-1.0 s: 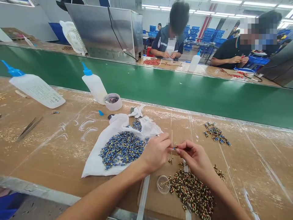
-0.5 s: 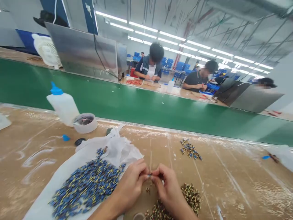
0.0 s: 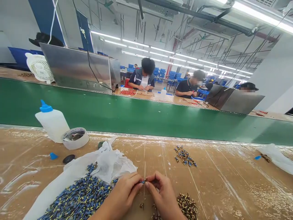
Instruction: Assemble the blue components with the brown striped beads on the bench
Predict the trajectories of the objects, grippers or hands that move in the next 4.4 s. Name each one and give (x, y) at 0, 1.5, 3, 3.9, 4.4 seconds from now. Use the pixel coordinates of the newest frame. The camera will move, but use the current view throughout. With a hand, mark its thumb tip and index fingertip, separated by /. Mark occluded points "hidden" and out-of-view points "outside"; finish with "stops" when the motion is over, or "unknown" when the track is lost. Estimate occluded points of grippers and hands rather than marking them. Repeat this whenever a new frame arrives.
small blue component: (142, 182) (144, 189) (168, 159) hidden hidden
brown striped bead: (145, 180) (146, 187) (171, 159) hidden hidden
left hand: (143, 183)/(142, 191) (141, 191)/(143, 198) (127, 178)/(127, 182) (133, 179)/(132, 183) (139, 180)/(138, 178)
right hand: (146, 182)/(145, 185) (145, 188)/(146, 195) (170, 161)/(170, 164) (184, 156)/(182, 154) (169, 169)/(166, 167)

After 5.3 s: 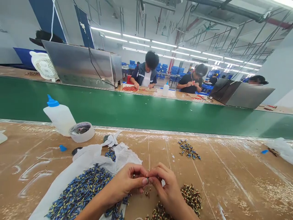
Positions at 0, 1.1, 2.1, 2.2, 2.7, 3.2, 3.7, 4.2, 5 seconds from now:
wooden toothpick: hidden hidden hidden hidden hidden (158, 172) (155, 174) (154, 175) (153, 179)
left hand: (151, 180)/(149, 183) (145, 175)/(143, 174) (144, 180)/(146, 180) (144, 180)/(146, 180) (147, 182)/(148, 181) (151, 184)/(151, 183) (151, 183)/(151, 183) (151, 184)/(152, 185) (149, 185)/(153, 187)
right hand: (151, 177)/(147, 182) outside outside outside outside (162, 164)/(161, 170) (158, 167)/(158, 170) (157, 170)/(157, 173) (156, 177)/(156, 181)

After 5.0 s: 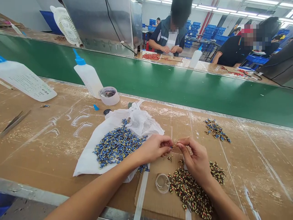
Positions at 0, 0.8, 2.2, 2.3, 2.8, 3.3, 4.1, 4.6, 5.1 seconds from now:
small blue component: (172, 148) (171, 150) (170, 143) (171, 143) (173, 141) (176, 142) (174, 145) (173, 148) (173, 147)
brown striped bead: hidden hidden hidden hidden (183, 140) (180, 141) (177, 144) (175, 146) (175, 146)
wooden toothpick: (175, 145) (166, 182) hidden hidden (162, 181) stops
left hand: (170, 149)/(174, 151) (170, 151)/(172, 152) (171, 143)/(171, 145) (172, 142)/(171, 145) (172, 144)/(174, 145) (174, 145)/(177, 145) (171, 144)/(173, 148) (168, 147)/(172, 151) (169, 147)/(171, 152)
right hand: (179, 145)/(178, 148) (172, 180)/(169, 184) (203, 146)/(202, 147) (199, 143)/(197, 144) (185, 142)/(182, 142) (182, 143)/(180, 144) (178, 147)/(177, 148) (176, 148)/(177, 151) (175, 148)/(176, 152)

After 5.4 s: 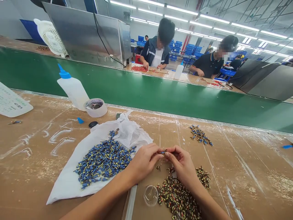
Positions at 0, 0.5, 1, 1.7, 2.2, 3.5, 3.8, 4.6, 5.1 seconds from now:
brown striped bead: (165, 151) (162, 150) (161, 154) (162, 152) (161, 153) (160, 155) (160, 154) stops
left hand: (162, 155)/(164, 156) (160, 151)/(157, 160) (156, 154)/(157, 160) (159, 154)/(157, 163) (158, 155)/(157, 163) (156, 156)/(156, 163) (156, 155)/(155, 162) (158, 156)/(159, 164) (158, 155)/(158, 162)
right hand: (166, 153)/(166, 155) (162, 152)/(162, 153) (161, 155)/(162, 160) (162, 153)/(163, 157) (161, 154)/(163, 157) (160, 157)/(163, 159) (160, 156)/(163, 159) (160, 155)/(164, 160) (163, 153)/(164, 156)

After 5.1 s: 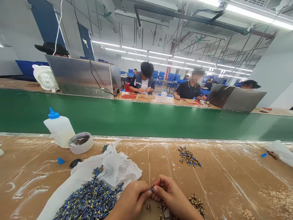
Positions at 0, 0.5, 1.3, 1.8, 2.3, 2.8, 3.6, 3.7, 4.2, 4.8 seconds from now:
left hand: (150, 191)/(150, 202) (149, 192)/(150, 202) (149, 195)/(153, 206) (149, 191)/(149, 203) (149, 193)/(150, 204) (150, 194)/(150, 202) (114, 198)/(117, 200) (113, 197)/(116, 198) (116, 198)/(118, 198) (121, 193)/(122, 196)
right hand: (153, 188)/(155, 192) (153, 189)/(156, 194) (151, 194)/(155, 198) (152, 190)/(155, 193) (151, 192)/(156, 196) (150, 192)/(153, 194) (187, 155)/(188, 155) (187, 155)/(188, 156) (186, 156)/(185, 159) (185, 157)/(184, 160)

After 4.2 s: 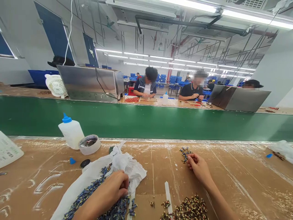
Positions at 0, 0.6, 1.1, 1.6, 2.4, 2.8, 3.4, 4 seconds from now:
left hand: (123, 193)/(125, 193) (128, 188)/(128, 191) (135, 178)/(134, 182) (140, 181)/(146, 175) (142, 177)/(144, 176) (145, 180)/(145, 184) (149, 187)/(150, 189) (152, 190)/(153, 191)
right hand: (187, 156)/(187, 159) (187, 156)/(186, 160) (186, 156)/(186, 159) (185, 160)/(186, 162) (182, 159)/(181, 162) (180, 160)/(180, 164) outside outside

